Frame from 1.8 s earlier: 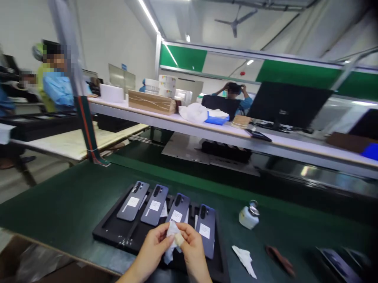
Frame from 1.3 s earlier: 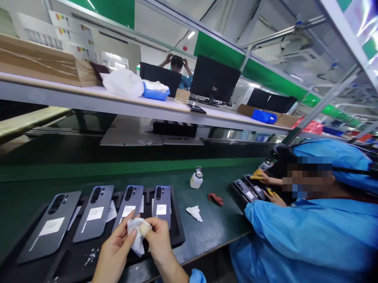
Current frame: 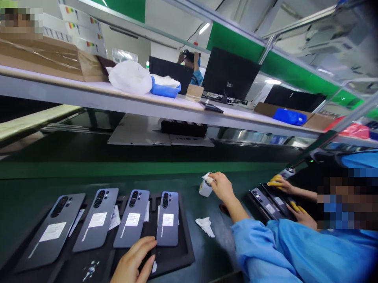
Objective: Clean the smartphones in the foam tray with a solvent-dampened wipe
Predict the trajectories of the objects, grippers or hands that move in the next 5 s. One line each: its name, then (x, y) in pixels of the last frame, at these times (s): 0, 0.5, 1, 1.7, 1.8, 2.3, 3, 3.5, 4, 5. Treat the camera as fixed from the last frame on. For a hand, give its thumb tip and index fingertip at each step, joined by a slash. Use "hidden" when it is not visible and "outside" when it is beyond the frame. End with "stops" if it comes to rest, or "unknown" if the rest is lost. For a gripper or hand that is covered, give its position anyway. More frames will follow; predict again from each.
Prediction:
white cleaning wipe: (207, 178) (207, 179) (207, 179) (163, 203) (164, 208) (166, 198) (161, 206) (163, 197) (163, 187) (161, 204)
left hand: (152, 257)/(158, 243) (153, 257)/(159, 244) (154, 257)/(160, 247) (170, 257)/(179, 235) (169, 258)/(178, 237) (168, 254)/(178, 232) (169, 257)/(179, 235) (170, 255)/(180, 234) (161, 253)/(181, 234) (159, 245)/(181, 237)
right hand: (210, 180)/(208, 176) (212, 181)/(208, 178) (213, 180)/(208, 178) (170, 204)/(164, 204) (171, 209)/(166, 208) (170, 198)/(166, 198) (166, 206)/(160, 205) (167, 200)/(162, 200) (165, 193)/(162, 193) (162, 206)/(159, 203)

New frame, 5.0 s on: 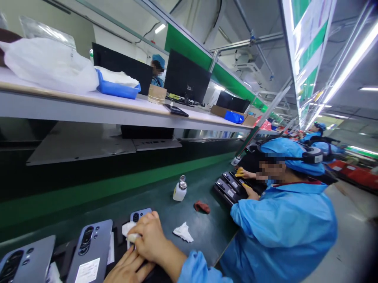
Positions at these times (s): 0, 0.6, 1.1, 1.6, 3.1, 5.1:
white cleaning wipe: (129, 231) (133, 211) (123, 218) (90, 246) (102, 228) hidden
left hand: outside/(159, 261) outside/(160, 260) outside/(135, 270) outside outside/(110, 279) unknown
right hand: (130, 233)/(127, 231) (133, 221)/(130, 222) (121, 213)/(119, 216) (95, 245)/(89, 251) (102, 226)/(96, 228) unknown

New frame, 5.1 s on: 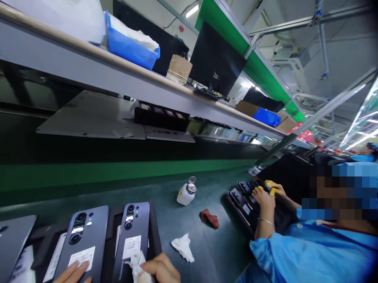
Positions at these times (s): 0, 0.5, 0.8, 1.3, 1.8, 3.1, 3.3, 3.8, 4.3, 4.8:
white cleaning wipe: hidden hidden hidden (156, 265) outside outside outside outside outside outside

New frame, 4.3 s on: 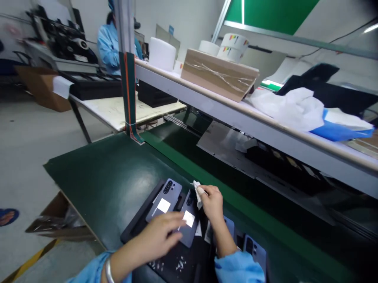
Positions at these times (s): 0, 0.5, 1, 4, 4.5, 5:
white cleaning wipe: (198, 193) (170, 187) (169, 182) hidden hidden (227, 218)
left hand: (177, 230)/(185, 216) (159, 204)/(161, 178) (159, 203)/(161, 178) (162, 197)/(171, 182) (161, 197)/(170, 185) (163, 194)/(168, 182)
right hand: (199, 187)/(196, 187) (172, 191)/(168, 191) (174, 184)/(169, 185) unknown

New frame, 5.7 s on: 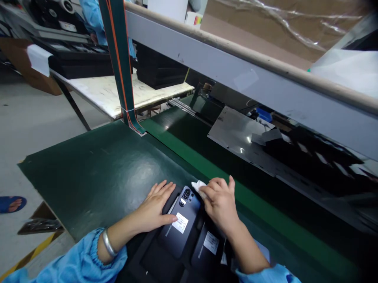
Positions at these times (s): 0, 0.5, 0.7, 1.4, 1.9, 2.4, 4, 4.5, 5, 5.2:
white cleaning wipe: (199, 187) (197, 191) (182, 191) (188, 203) (191, 194) (191, 198) (219, 215) (215, 218) (211, 222) (228, 215)
right hand: (203, 193)/(198, 191) (202, 197)/(195, 195) (186, 194)/(183, 194) (191, 207)/(185, 206) (191, 194)/(188, 193) (191, 198)/(188, 195) (226, 219)/(220, 217) unknown

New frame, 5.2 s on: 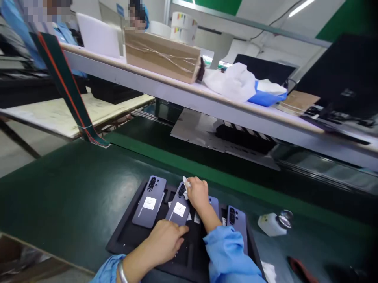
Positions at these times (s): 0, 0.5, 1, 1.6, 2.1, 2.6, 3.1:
white cleaning wipe: (187, 186) (211, 191) (207, 208) (212, 205) (211, 197) (227, 201) (229, 216)
left hand: (181, 240)/(188, 231) (182, 240)/(189, 232) outside/(233, 257) (220, 270)/(228, 258) (221, 265)/(228, 255) outside/(234, 253) outside/(267, 274)
right hand: (187, 187)/(185, 185) (213, 187)/(211, 187) (210, 209)/(206, 209) (214, 206)/(209, 206) (213, 199)/(207, 196) (231, 200)/(226, 198) (235, 219)/(229, 218)

